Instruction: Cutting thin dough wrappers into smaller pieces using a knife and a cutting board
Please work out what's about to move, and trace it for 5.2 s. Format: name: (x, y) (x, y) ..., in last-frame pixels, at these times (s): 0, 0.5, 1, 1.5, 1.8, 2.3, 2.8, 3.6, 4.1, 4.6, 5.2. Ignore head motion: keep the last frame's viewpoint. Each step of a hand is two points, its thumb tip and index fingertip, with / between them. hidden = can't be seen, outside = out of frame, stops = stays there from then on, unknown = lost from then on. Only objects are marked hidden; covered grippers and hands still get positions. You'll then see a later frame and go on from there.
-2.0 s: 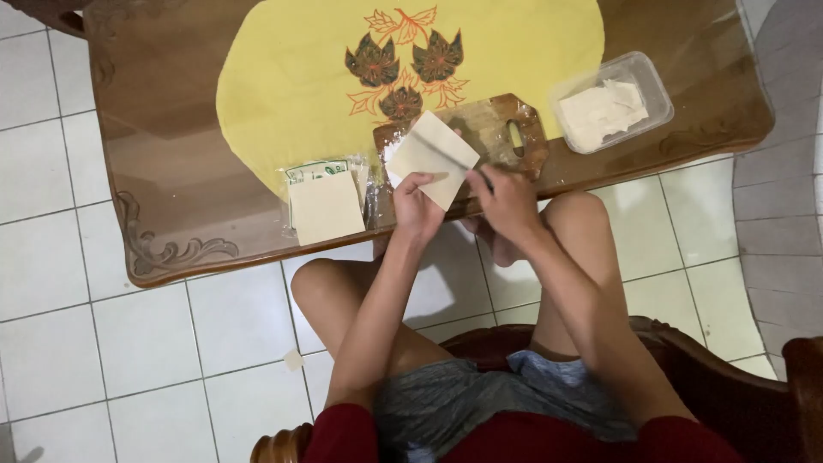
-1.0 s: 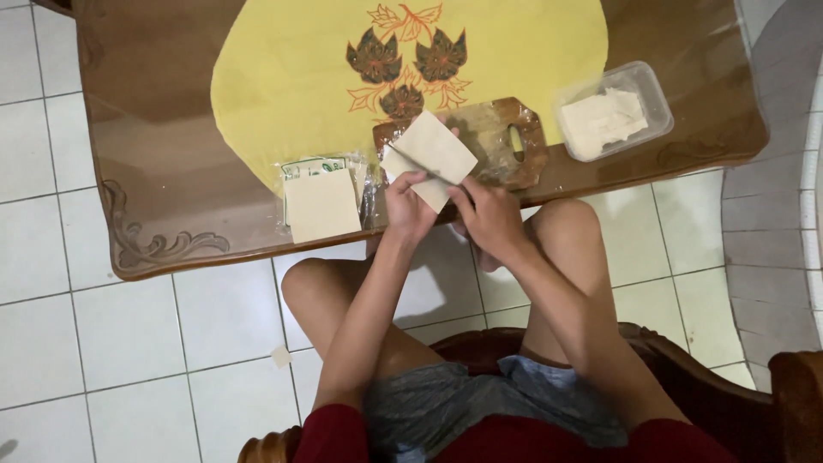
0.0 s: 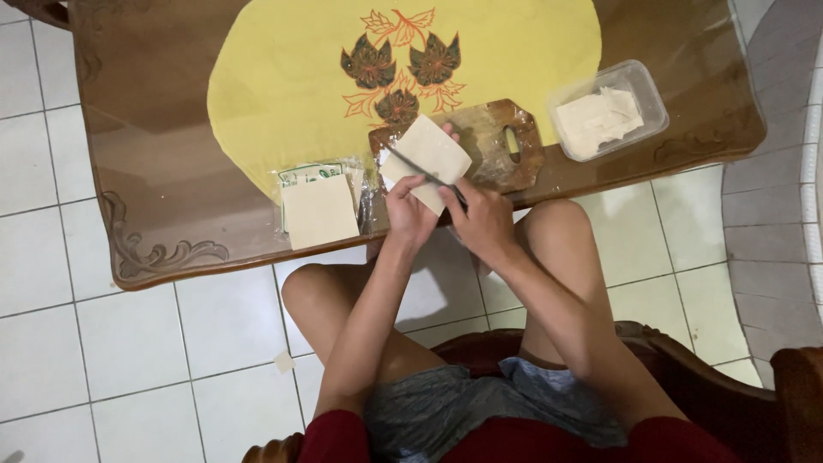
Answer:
square pale dough wrapper: (426, 163) (426, 161) (426, 162) (424, 163) (424, 165) (426, 166) (419, 163) (444, 160) (440, 165) stops
black-handled kitchen knife: (437, 180) (461, 154) (440, 176) (460, 152) (460, 156) (467, 152) (465, 145) (508, 117) (467, 158) (442, 171) (443, 171)
left hand: (429, 156)/(438, 130) (425, 165)/(432, 138) (424, 166)/(432, 147) (423, 165)/(432, 147) (422, 163)/(430, 144) (422, 169)/(426, 150) (408, 155)/(418, 139) (419, 164)/(433, 143) (431, 176)/(424, 153) (427, 174)/(429, 153) (430, 174)/(434, 152)
right hand: (440, 188)/(451, 196) (461, 162)/(474, 173) (439, 182)/(455, 195) (458, 161)/(472, 184) (456, 164)/(470, 190) (469, 158)/(476, 174) (474, 155)/(477, 186) (477, 158)/(484, 163) (471, 163)/(470, 179) (448, 174)/(460, 188) (449, 175)/(459, 187)

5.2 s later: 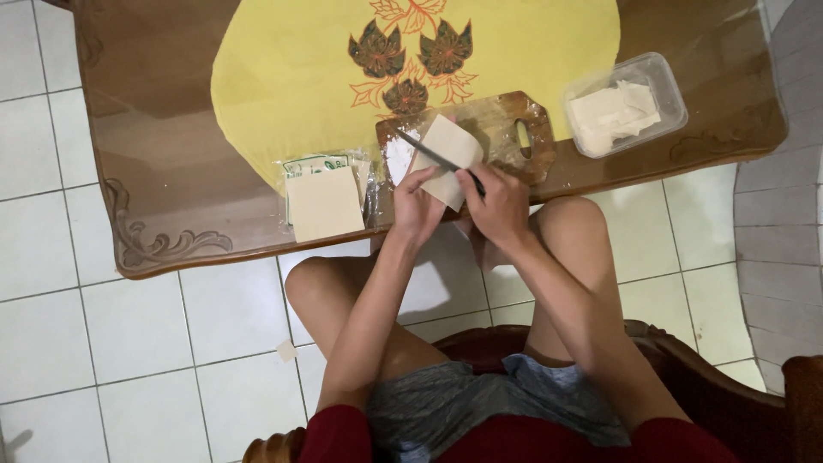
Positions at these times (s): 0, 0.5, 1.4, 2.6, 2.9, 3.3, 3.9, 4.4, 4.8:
square pale dough wrapper: (445, 161) (449, 164) (448, 165) (447, 165) (448, 166) (441, 162) (460, 173) (422, 158) (416, 154)
black-handled kitchen knife: (451, 166) (467, 153) (463, 158) (462, 161) (478, 149) (501, 122) (543, 117) (481, 139) (453, 159)
left hand: (437, 168)/(441, 146) (443, 169)/(443, 145) (440, 165)/(445, 140) (440, 169)/(443, 146) (438, 161)/(436, 131) (420, 151)/(420, 124) (420, 155)/(463, 132) (412, 157)/(420, 137) (405, 162)/(418, 135)
right hand: (457, 170)/(467, 183) (472, 154)/(477, 167) (464, 162)/(473, 174) (465, 164)/(474, 180) (482, 148)/(490, 177) (482, 151)/(483, 165) (494, 151)/(517, 152) (491, 150)/(480, 171) (463, 166)/(470, 192)

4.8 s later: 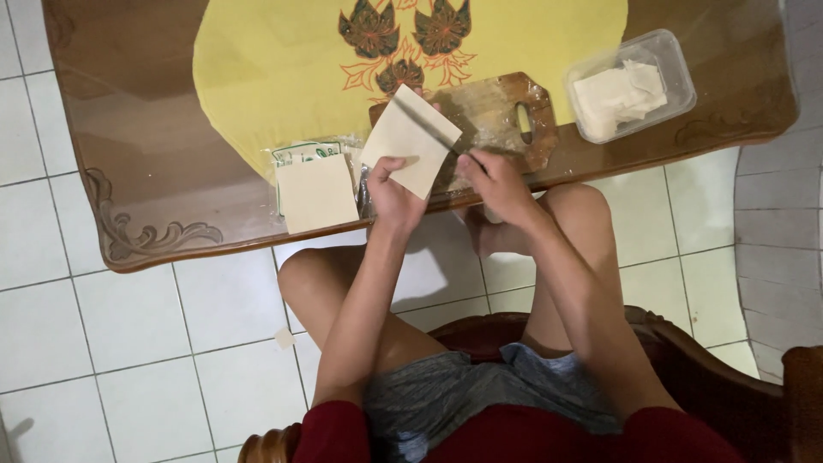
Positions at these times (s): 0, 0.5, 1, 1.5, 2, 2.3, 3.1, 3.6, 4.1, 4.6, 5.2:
black-handled kitchen knife: (450, 145) (459, 137) (454, 146) (436, 167) (453, 145) (445, 159) (442, 154) (453, 143) (456, 143) (441, 157) (455, 142)
left hand: (400, 149)/(413, 120) (406, 155)/(419, 127) (405, 143)/(421, 115) (407, 148)/(421, 121) (414, 150)/(429, 127) (417, 140)/(437, 114) (411, 142)/(426, 115) (412, 155)/(423, 132) (414, 148)/(424, 123) (415, 152)/(424, 127) (413, 156)/(421, 132)
right hand: (460, 152)/(468, 179) (466, 148)/(478, 176) (457, 151)/(470, 174) (435, 174)/(451, 182) (454, 156)/(466, 168) (442, 165)/(455, 175) (446, 162)/(460, 182) (451, 154)/(466, 172) (455, 153)/(467, 170) (442, 161)/(458, 178) (455, 145)/(477, 169)

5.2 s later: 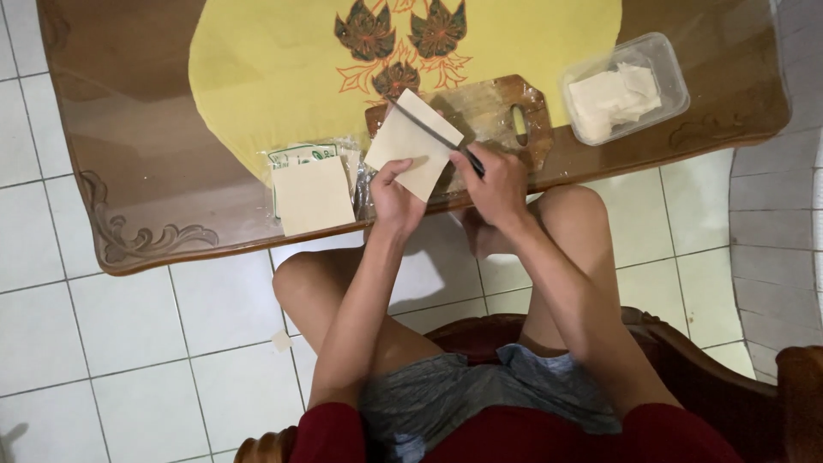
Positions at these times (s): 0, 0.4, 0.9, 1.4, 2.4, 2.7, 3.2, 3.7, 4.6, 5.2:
square pale dough wrapper: (414, 144) (418, 145) (418, 144) (418, 145) (418, 146) (418, 147) (419, 145) (420, 146) (460, 161) (407, 143)
black-handled kitchen knife: (450, 145) (460, 141) (442, 157) (447, 150) (440, 166) (440, 164) (456, 142) (463, 138) (536, 92) (435, 167)
left hand: (409, 159)/(417, 136) (414, 157)/(421, 130) (414, 164)/(422, 141) (414, 161)/(423, 136) (411, 152)/(425, 127) (411, 152)/(424, 126) (412, 158)/(424, 136) (414, 158)/(423, 136) (440, 159)/(465, 152) (393, 141)/(404, 109)
right hand: (451, 148)/(472, 172) (456, 145)/(477, 167) (442, 159)/(455, 175) (444, 159)/(458, 167) (436, 170)/(446, 175) (441, 172)/(450, 174) (455, 151)/(470, 167) (464, 143)/(477, 168) (495, 130)/(499, 125) (442, 171)/(464, 187)

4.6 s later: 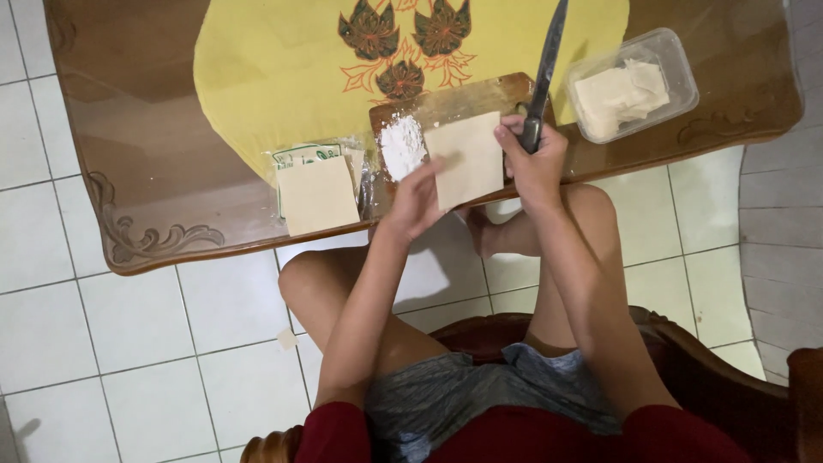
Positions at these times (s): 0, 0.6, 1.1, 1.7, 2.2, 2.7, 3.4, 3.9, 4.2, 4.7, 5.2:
square pale dough wrapper: (464, 159) (411, 142) (420, 143) (421, 142) (423, 142) stops
black-handled kitchen knife: (541, 90) (439, 166) (447, 157) (445, 158) (443, 164) (447, 158) (452, 155) (450, 158) (448, 161) (447, 162) (449, 156)
left hand: (444, 158)/(469, 151) (397, 140)/(408, 108) (407, 149)/(420, 117) (405, 141)/(424, 107) (407, 144)/(429, 111) (407, 140)/(428, 111) (414, 154)/(431, 128) (417, 152)/(432, 127) (413, 144)/(431, 115) (417, 149)/(434, 123) (422, 155)/(435, 133)
right hand: (499, 128)/(504, 123) (447, 171)/(469, 186) (447, 161)/(466, 182) (441, 163)/(463, 183) (441, 168)/(461, 184) (447, 163)/(468, 188) (450, 159)/(468, 191) (448, 164)/(465, 188) stops

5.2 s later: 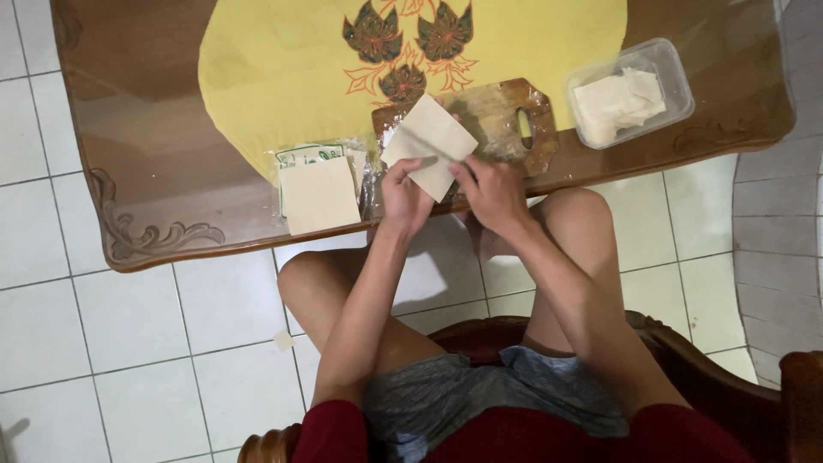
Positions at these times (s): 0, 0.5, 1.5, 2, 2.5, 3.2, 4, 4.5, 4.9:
black-handled kitchen knife: (450, 158) (461, 147) (462, 153) (466, 145) (452, 158) (460, 149) (457, 156) (472, 137) (465, 150)
left hand: (423, 158)/(436, 136) (419, 149)/(434, 126) (428, 149)/(445, 128) (423, 144)/(440, 124) (419, 154)/(432, 139) (429, 162)/(439, 106) (434, 165)/(446, 110) (430, 159)/(443, 145) (433, 146)/(450, 132)
right hand: (447, 163)/(464, 184) (458, 153)/(476, 168) (461, 156)/(474, 179) (466, 151)/(480, 171) (452, 162)/(467, 177) (461, 156)/(486, 178) (455, 163)/(482, 182) (475, 139)/(491, 175) (459, 158)/(481, 181)

